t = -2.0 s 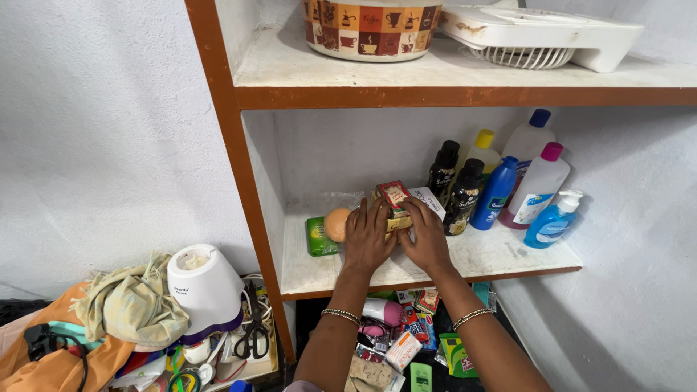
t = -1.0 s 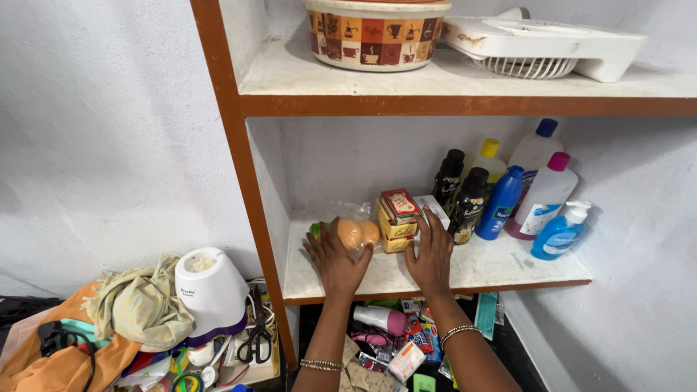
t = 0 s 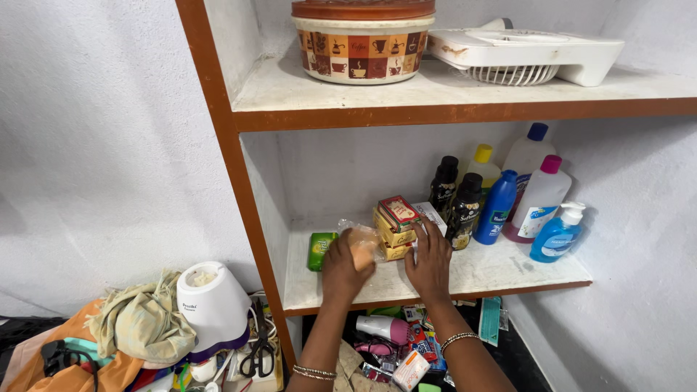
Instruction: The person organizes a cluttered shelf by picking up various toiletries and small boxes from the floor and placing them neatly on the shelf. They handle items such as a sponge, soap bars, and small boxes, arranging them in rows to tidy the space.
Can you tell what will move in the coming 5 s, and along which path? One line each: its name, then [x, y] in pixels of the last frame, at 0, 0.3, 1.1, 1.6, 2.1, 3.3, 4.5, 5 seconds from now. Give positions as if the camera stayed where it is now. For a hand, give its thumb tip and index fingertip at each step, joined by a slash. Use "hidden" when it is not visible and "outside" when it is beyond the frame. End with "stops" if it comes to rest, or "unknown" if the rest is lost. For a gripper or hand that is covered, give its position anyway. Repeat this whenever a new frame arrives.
round orange soaps in clear plastic wrap: [362, 247] [361, 247] [362, 230] [358, 231] [364, 234] stops
left hand: [372, 266]/[348, 228] [372, 268]/[349, 228] [374, 229]/[341, 212] [406, 254]/[396, 224] [400, 251]/[390, 222] [391, 249]/[381, 227] [410, 287]/[405, 263] [409, 375]/[413, 342]
right hand: [411, 249]/[415, 222] [412, 248]/[416, 221] [412, 252]/[414, 224] [411, 250]/[420, 223] [414, 247]/[423, 223] [417, 249]/[424, 229] [434, 280]/[445, 259] [455, 376]/[453, 346]

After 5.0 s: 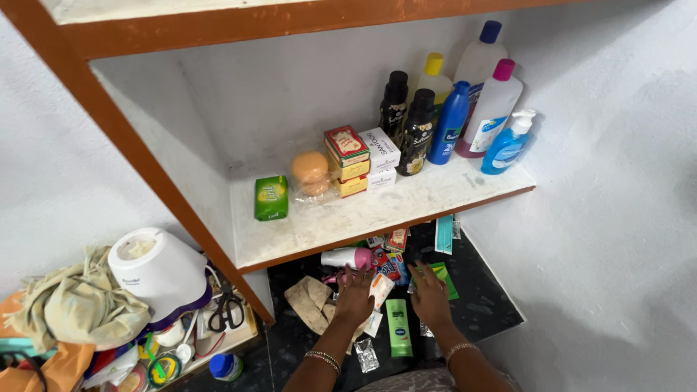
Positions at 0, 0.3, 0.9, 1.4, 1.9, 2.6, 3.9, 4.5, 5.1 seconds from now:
red and green soap box: [397, 240] [397, 240] [397, 240] hidden hidden [423, 249] [376, 204] [374, 141] [373, 141]
green 555 detergent packet: [442, 281] [427, 274] [429, 284] stops
left hand: [371, 299]/[372, 269] [379, 294]/[378, 266] [389, 271]/[383, 245] [392, 276]/[385, 250] [390, 277]/[387, 254] [415, 267]/[407, 238] [361, 202]/[352, 181] [354, 194]/[331, 162] [362, 214]/[366, 185]
right hand: [413, 291]/[409, 265] [435, 292]/[437, 268] [413, 263]/[409, 242] [390, 262]/[387, 252] [389, 258]/[385, 238] [428, 246]/[425, 246] [401, 205]/[381, 208] [369, 165]/[378, 138] [376, 192]/[398, 160]

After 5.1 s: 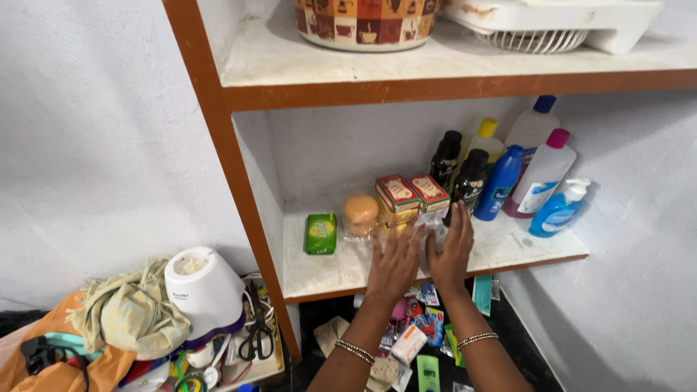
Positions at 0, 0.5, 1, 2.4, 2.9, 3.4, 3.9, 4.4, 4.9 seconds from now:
red and green soap box: hidden hidden hidden [450, 292] [454, 304] [451, 308] [463, 293] [468, 278] [443, 176]
green 555 detergent packet: [454, 345] [454, 345] [455, 324] [468, 350] stops
left hand: [412, 252]/[420, 224] [430, 282]/[438, 267] [444, 322]/[432, 292] [440, 313]/[437, 299] [452, 324]/[450, 308] [447, 338]/[449, 326] [455, 314]/[441, 291] [467, 273]/[468, 251] [387, 226]/[393, 206]
right hand: [429, 231]/[454, 204] [436, 290]/[448, 266] [471, 323]/[477, 297] [457, 298]/[451, 285] [470, 323]/[459, 309] [450, 325]/[456, 313] [463, 310]/[474, 291] [456, 298]/[478, 280] [431, 197]/[454, 180]

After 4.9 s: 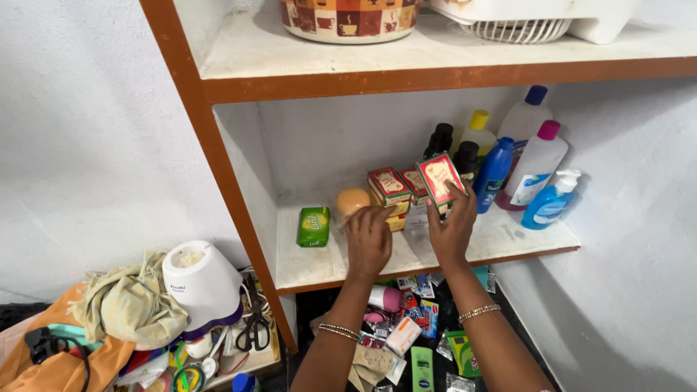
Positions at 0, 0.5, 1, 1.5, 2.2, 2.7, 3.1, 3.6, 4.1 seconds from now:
red and green soap box: [441, 180] [426, 179] stops
small silver sachet: [460, 383] [460, 383] [460, 383] [460, 383] [460, 383] [460, 383] [464, 383] [507, 305] [569, 263]
green 555 detergent packet: [464, 354] [464, 354] [464, 354] [464, 354] [464, 354] [483, 351] [491, 316] stops
left hand: [385, 227]/[390, 208] [385, 231]/[393, 208] [393, 232]/[390, 200] [393, 236]/[388, 208] [422, 274]/[417, 269] [460, 341]/[463, 338] [438, 368]/[447, 363] [514, 317]/[505, 301] [487, 250]/[500, 242]
right hand: [428, 200]/[450, 182] [413, 202]/[441, 184] [411, 213]/[430, 190] [425, 224]/[445, 204] [437, 313]/[432, 292] [463, 391]/[465, 391] outside/[468, 370] [515, 304]/[515, 308] [565, 255]/[561, 253]

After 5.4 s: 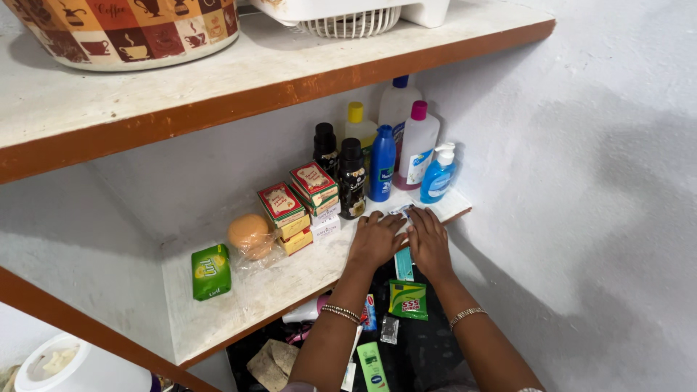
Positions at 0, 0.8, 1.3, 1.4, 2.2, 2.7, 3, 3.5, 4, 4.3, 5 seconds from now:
small silver sachet: [389, 330] [389, 330] [389, 330] [396, 332] [417, 263] [390, 236] [390, 226] [395, 208] [397, 208] [402, 208] [397, 205]
left hand: [402, 237]/[402, 217] [373, 304]/[386, 279] [377, 350]/[380, 332] [379, 348]/[382, 334] [406, 270]/[410, 251] [393, 237]/[386, 234] [388, 231]/[387, 222] [392, 233]/[389, 214] [396, 237]/[396, 216] [396, 238]/[394, 212] [392, 232]/[390, 214]
right hand: [411, 228]/[410, 212] [395, 317]/[398, 291] [404, 348]/[402, 325] [398, 352]/[396, 322] [418, 266]/[419, 262] [397, 235]/[398, 231] [404, 228]/[405, 229] [412, 210]/[402, 204] [415, 219]/[404, 212] [419, 218]/[410, 207] [418, 216]/[403, 202]

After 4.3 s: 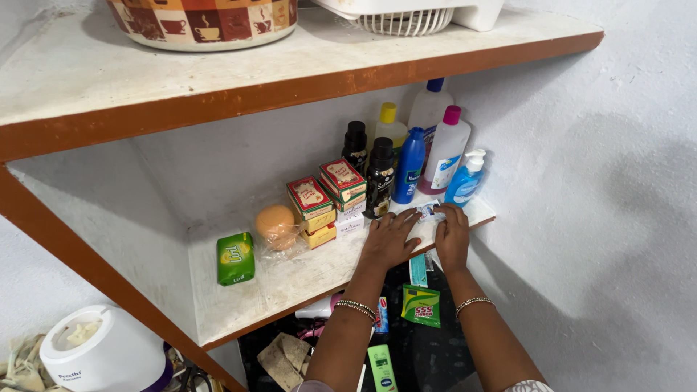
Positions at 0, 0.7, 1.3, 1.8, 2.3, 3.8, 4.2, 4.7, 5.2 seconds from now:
small silver sachet: outside outside outside outside outside [416, 305] [441, 232] [426, 206] [431, 211]
light green Vaseline lotion bottle: [382, 369] [382, 369] [382, 369] [382, 369] [383, 348] [410, 353] stops
left hand: [418, 241]/[418, 215] [414, 235]/[412, 217] [412, 254]/[414, 245] [365, 344]/[371, 325] outside/[354, 372] [414, 310]/[409, 309] [429, 234]/[429, 216] [428, 235]/[416, 212] [430, 237]/[420, 212]
right hand: [444, 222]/[435, 211] [441, 220]/[428, 205] [431, 250]/[437, 231] [395, 336]/[393, 309] [385, 358]/[377, 331] [423, 301]/[423, 296] [449, 239]/[449, 237] [440, 207]/[434, 201] [444, 214]/[435, 206]

